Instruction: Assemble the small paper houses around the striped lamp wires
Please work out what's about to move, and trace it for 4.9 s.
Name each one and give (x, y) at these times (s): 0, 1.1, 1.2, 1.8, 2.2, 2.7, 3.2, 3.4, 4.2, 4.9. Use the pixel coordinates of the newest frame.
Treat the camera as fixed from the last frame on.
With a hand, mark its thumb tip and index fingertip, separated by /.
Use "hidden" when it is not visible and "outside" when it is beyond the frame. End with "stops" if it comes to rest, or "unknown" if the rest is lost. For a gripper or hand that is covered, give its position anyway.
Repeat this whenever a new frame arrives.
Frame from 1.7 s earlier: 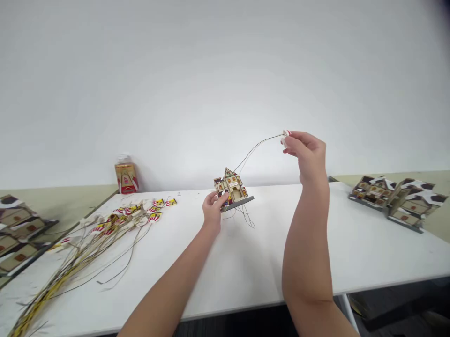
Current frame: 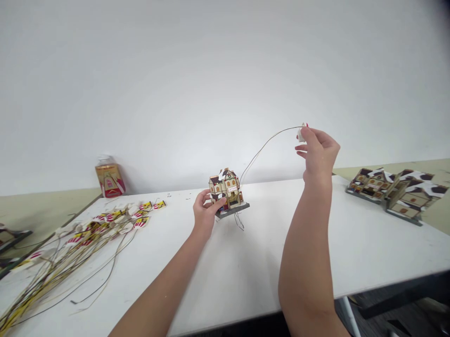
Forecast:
small paper house with snowy roof: (228, 193) (227, 191) (225, 191) (215, 187) (216, 188) (219, 187) (216, 187) (217, 187) (218, 190) (225, 195)
red-striped lamp piece with wire: (302, 133) (298, 134) (290, 135) (253, 153) (231, 181) (232, 189) (231, 190) (231, 191) (230, 193) (229, 197)
left hand: (226, 197)/(214, 191) (224, 196)/(213, 191) (223, 195)/(211, 191) (215, 192)/(201, 191) (220, 193)/(206, 193) (225, 196)/(208, 193) (225, 197)/(205, 192) (226, 198)/(207, 192) (224, 197)/(206, 190) (232, 203)/(217, 190)
right hand: (306, 128)/(301, 132) (300, 131)/(297, 132) (292, 133)/(290, 134) (251, 156)/(251, 153) (227, 184)/(228, 178) (229, 193)/(233, 184) (229, 196)/(231, 187) (230, 194)/(231, 189) (229, 196)/(230, 198) (226, 201)/(227, 192)

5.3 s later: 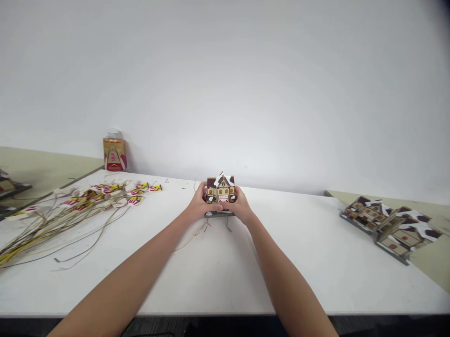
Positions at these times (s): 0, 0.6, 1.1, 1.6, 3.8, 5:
small paper house with snowy roof: (221, 193) (220, 191) (221, 189) (208, 186) hidden hidden
left hand: (223, 207)/(215, 184) (222, 204)/(215, 182) (221, 208)/(216, 181) (212, 197)/(198, 177) unknown
right hand: (219, 203)/(226, 190) (218, 200)/(226, 188) (219, 205)/(229, 183) (245, 194)/(254, 178) (367, 216)/(373, 213) unknown

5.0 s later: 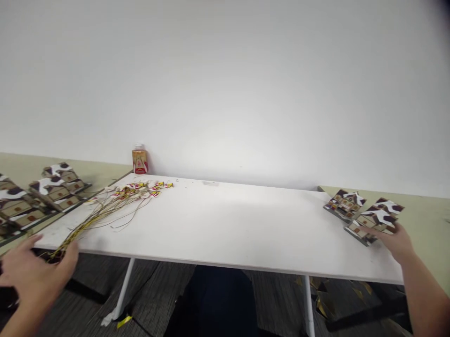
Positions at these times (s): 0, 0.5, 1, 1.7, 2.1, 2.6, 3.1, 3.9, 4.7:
small paper house with snowy roof: hidden hidden (314, 188) (222, 186) (221, 192) (220, 193) (222, 192) (221, 190) (216, 189)
red-striped lamp piece with wire: hidden hidden hidden hidden (201, 173) (218, 193) (225, 200) (235, 217) (238, 215)

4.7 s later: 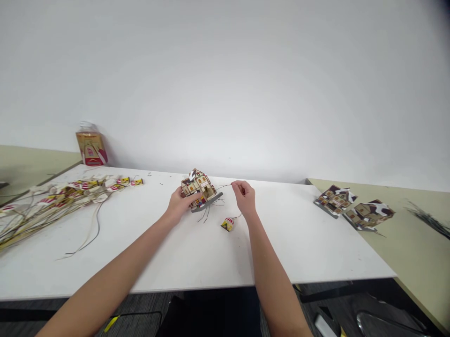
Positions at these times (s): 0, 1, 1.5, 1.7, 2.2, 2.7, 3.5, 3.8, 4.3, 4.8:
small paper house with snowy roof: (200, 190) (199, 189) (200, 190) (200, 190) (198, 189) (196, 187) (194, 184) (196, 185) (192, 185) (196, 187)
red-striped lamp piece with wire: (228, 224) (227, 226) (225, 227) (224, 227) (223, 221) (222, 205) (220, 182) (220, 187) (221, 192) (216, 188)
left hand: (202, 193)/(194, 188) (204, 194)/(194, 185) (204, 194)/(196, 186) (204, 194)/(196, 186) (201, 191)/(193, 186) (195, 186)/(191, 186) (192, 187)/(188, 181) (193, 190)/(190, 182) (196, 189)/(186, 180) (202, 191)/(192, 183)
right hand: (234, 184)/(232, 186) (218, 199)/(213, 197) (208, 211)/(209, 201) (214, 205)/(211, 201) (221, 202)/(210, 190) (233, 196)/(232, 185) (220, 195)/(224, 176) (219, 195)/(219, 180) (217, 198)/(220, 189) (214, 192)/(218, 185)

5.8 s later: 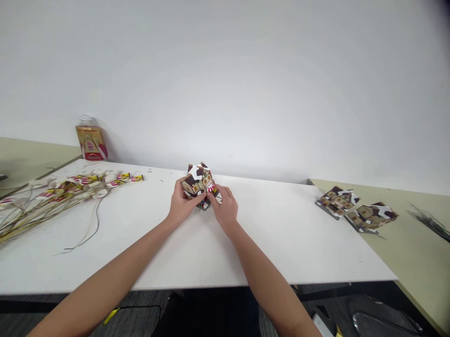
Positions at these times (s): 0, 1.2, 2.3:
small paper house with snowy roof: (199, 184) (198, 184) (203, 197)
left hand: (205, 193)/(191, 178) (204, 195)/(189, 178) (204, 218)/(201, 185)
right hand: (210, 193)/(213, 185) (210, 193)/(211, 188) (203, 212)/(210, 186)

